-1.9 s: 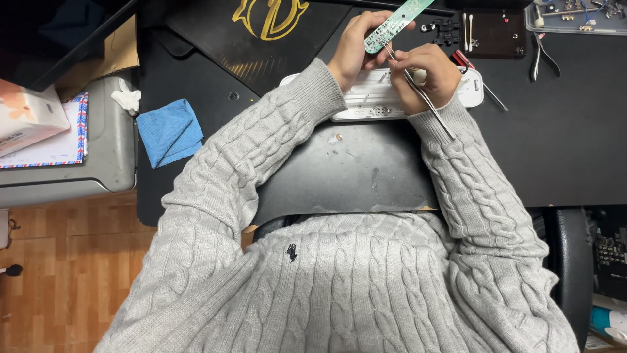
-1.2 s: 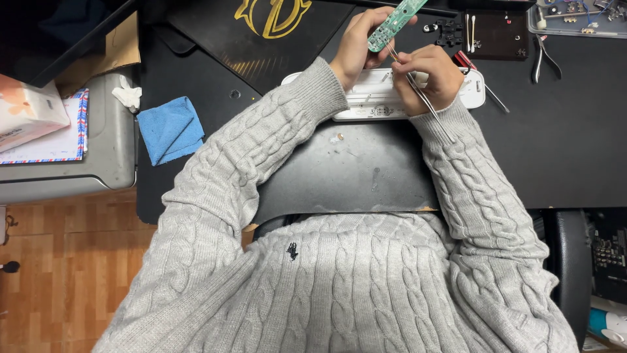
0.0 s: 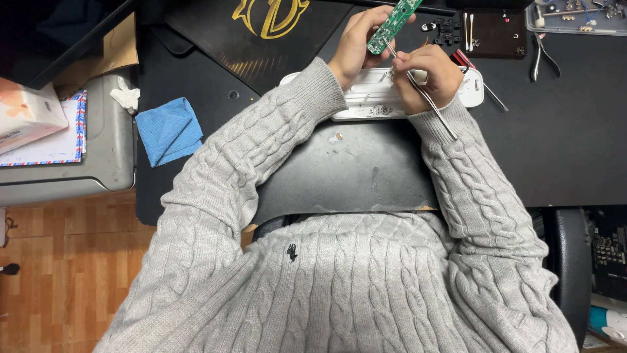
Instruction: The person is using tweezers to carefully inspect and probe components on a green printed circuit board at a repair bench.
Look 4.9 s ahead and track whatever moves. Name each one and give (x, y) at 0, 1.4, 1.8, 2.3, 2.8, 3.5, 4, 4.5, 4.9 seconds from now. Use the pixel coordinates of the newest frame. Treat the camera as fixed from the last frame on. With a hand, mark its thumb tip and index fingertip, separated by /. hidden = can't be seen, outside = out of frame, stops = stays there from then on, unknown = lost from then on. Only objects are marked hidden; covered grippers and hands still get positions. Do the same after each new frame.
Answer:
left hand: (384, 11)/(415, 17) (390, 17)/(415, 19) (389, 17)/(414, 20) (390, 18)/(416, 21) (392, 18)/(419, 34) (390, 19)/(413, 31) (391, 18)/(418, 34) (391, 20)/(415, 35) (389, 17)/(412, 28)

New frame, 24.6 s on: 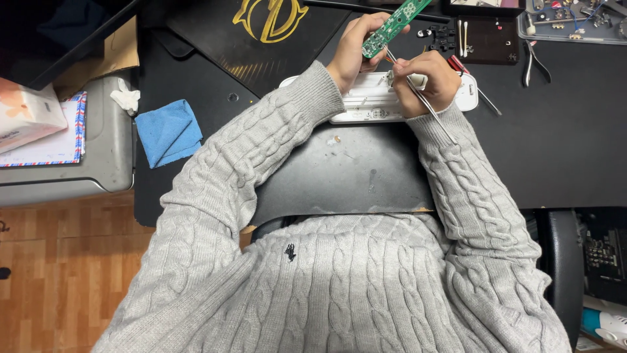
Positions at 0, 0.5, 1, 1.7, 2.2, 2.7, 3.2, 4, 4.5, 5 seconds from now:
green circuit board: (402, 18) (375, 14) (381, 16) (399, 16) (402, 16) (402, 16) (402, 15) (405, 20) stops
long metal tweezers: (420, 95) (400, 91) (402, 92) (416, 95) stops
left hand: (382, 17)/(407, 28) (356, 17)/(378, 25) (360, 20)/(382, 29) (377, 17)/(402, 28) (380, 17)/(405, 30) (380, 17)/(405, 28) (381, 16)/(405, 28) (385, 22)/(410, 36) stops
right hand: (396, 65)/(401, 72) (373, 65)/(377, 67) (377, 65)/(381, 69) (392, 66)/(395, 71) (395, 65)/(398, 69) stops

